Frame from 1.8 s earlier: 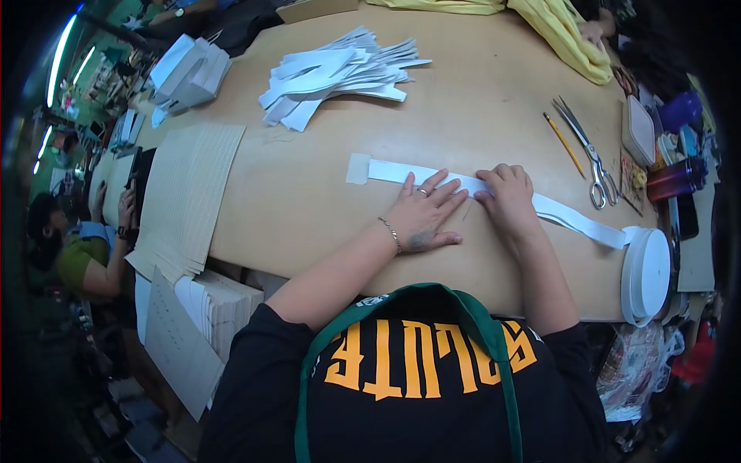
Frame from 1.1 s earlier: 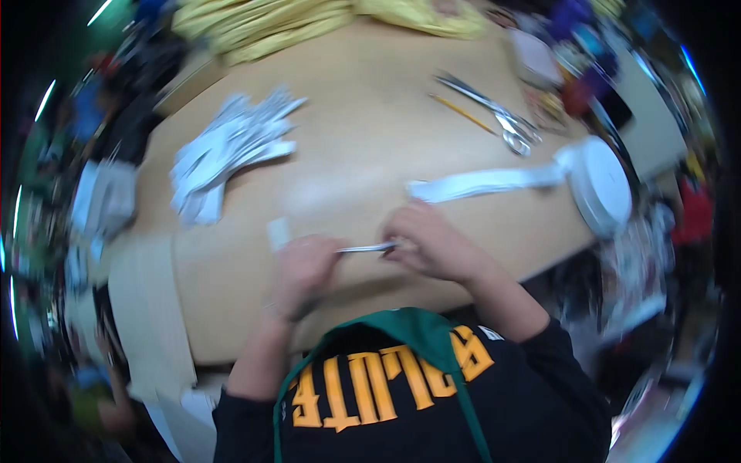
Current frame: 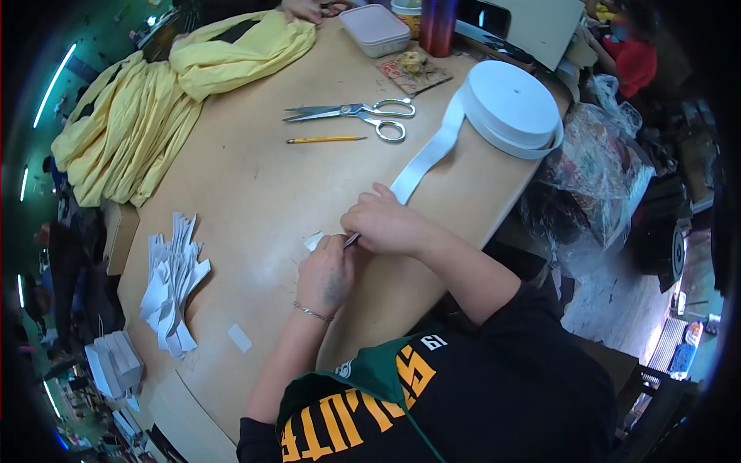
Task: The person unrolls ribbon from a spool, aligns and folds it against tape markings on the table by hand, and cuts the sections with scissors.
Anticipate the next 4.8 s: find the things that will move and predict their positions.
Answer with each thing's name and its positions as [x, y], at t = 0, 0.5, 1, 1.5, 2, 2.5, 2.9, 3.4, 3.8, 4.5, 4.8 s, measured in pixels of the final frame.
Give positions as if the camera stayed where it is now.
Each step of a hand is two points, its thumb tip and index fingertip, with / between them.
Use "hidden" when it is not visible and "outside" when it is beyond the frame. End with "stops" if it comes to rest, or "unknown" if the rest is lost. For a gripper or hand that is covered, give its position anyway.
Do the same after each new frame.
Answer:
long doubled white ribbon: [405, 185] [390, 190] [358, 245] [318, 282] [288, 297] [282, 309] [276, 318] [272, 318] [271, 317] [288, 294] [310, 269]
left hand: [350, 248]/[346, 245] [321, 277]/[325, 283] [275, 356]/[284, 362] [282, 362]/[281, 359] [231, 332]/[235, 325] [233, 327]/[244, 329] [225, 336]/[235, 332] [219, 343]/[218, 335] [219, 342]/[228, 338] [224, 349]/[230, 345] [235, 335]/[241, 331]
right hand: [357, 244]/[355, 235] [484, 142]/[489, 106] [559, 152]/[549, 130] [296, 365]/[276, 340] [257, 321]/[269, 321] [242, 321]/[243, 317] [231, 333]/[239, 328] [233, 333]/[242, 328] [230, 335]/[236, 328] [311, 288]/[322, 259] [389, 207]/[392, 184]

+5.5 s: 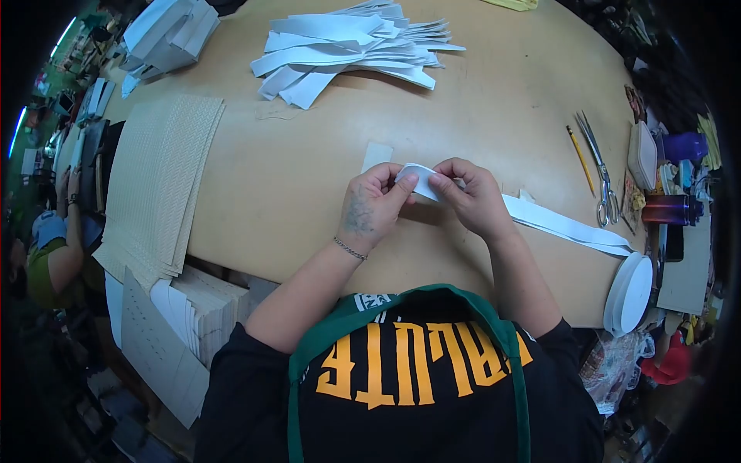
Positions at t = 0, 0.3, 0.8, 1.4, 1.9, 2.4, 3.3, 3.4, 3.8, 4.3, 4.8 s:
long doubled white ribbon: [519, 211] [522, 211] [523, 212] [517, 209] [512, 207] [511, 205] [504, 201] [503, 201] [499, 201] [493, 198] [485, 193]
left hand: [414, 177]/[414, 178] [415, 176]/[416, 175] [417, 175]/[422, 174] [402, 163]/[408, 167] [398, 156]/[403, 160] [402, 161]/[402, 162] [383, 179]/[381, 174] stops
right hand: [432, 178]/[432, 181] [433, 175]/[434, 177] [435, 175]/[435, 178] [419, 168]/[420, 162] [416, 192]/[418, 170] [416, 184]/[416, 170] [411, 182]/[412, 174] [412, 182]/[412, 174] [411, 183]/[401, 168] stops

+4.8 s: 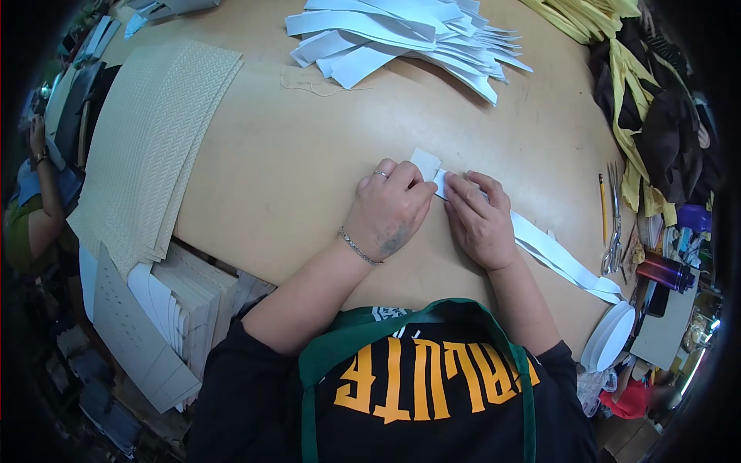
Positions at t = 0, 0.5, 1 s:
left hand: [425, 196]/[429, 191] [424, 197]/[431, 188] [408, 201]/[423, 194]

